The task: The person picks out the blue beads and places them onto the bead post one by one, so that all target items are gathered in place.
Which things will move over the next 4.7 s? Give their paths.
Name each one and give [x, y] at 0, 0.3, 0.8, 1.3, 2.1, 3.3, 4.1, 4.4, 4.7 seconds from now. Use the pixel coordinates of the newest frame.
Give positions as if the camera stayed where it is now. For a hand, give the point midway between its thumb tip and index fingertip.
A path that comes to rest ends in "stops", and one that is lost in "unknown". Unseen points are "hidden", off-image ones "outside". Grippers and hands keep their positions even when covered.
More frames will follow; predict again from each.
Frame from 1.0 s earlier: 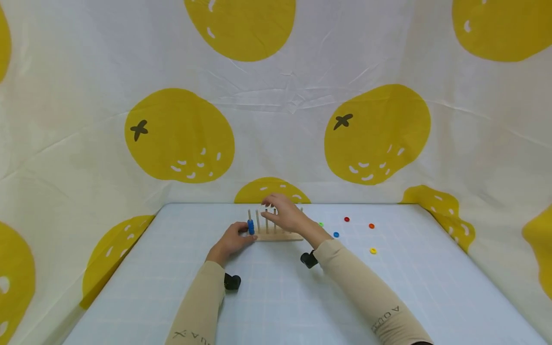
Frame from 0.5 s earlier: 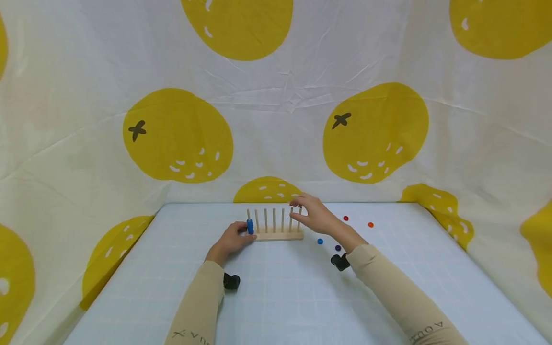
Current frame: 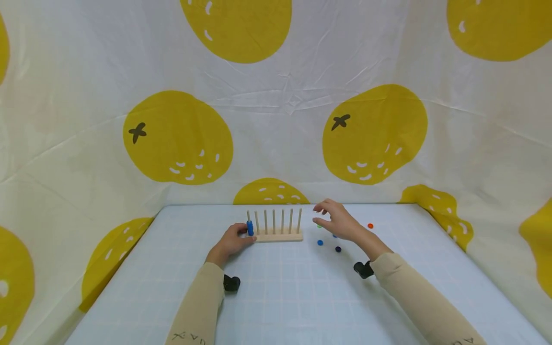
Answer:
blue bead: [335, 236] [335, 236] [335, 236] [335, 236] [335, 235] [327, 223] [308, 220] [299, 218] [291, 216]
right hand: [313, 218] [325, 223] [337, 232] [337, 238] [335, 239] [327, 227] [307, 224] [298, 222] [289, 221]

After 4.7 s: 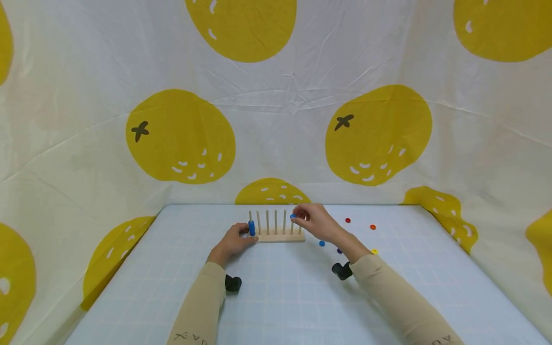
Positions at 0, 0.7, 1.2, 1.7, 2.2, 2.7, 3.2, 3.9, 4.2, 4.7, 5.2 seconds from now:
blue bead: [293, 217] [268, 212] [257, 209] [251, 208] [250, 210] [250, 217] stops
right hand: [291, 221] [266, 215] [254, 212] [248, 211] [247, 213] [247, 217] [251, 214] [297, 214] [312, 221] [322, 235] [324, 245]

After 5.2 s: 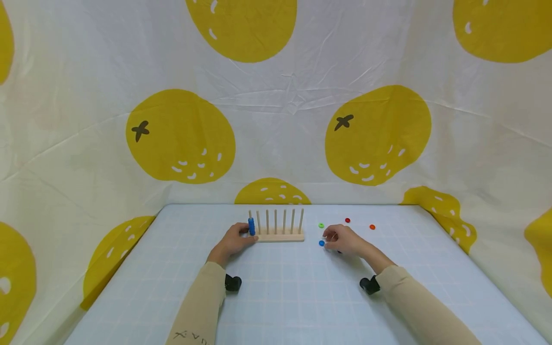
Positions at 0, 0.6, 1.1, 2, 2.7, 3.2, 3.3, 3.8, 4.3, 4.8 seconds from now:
blue bead: [322, 243] [321, 244] [319, 239] [303, 221] [283, 213] [268, 212] [266, 210] [255, 208] [250, 209] [250, 214]
right hand: [324, 244] [321, 248] [319, 243] [302, 226] [281, 217] [266, 215] [263, 215] [252, 212] [248, 212] [247, 215]

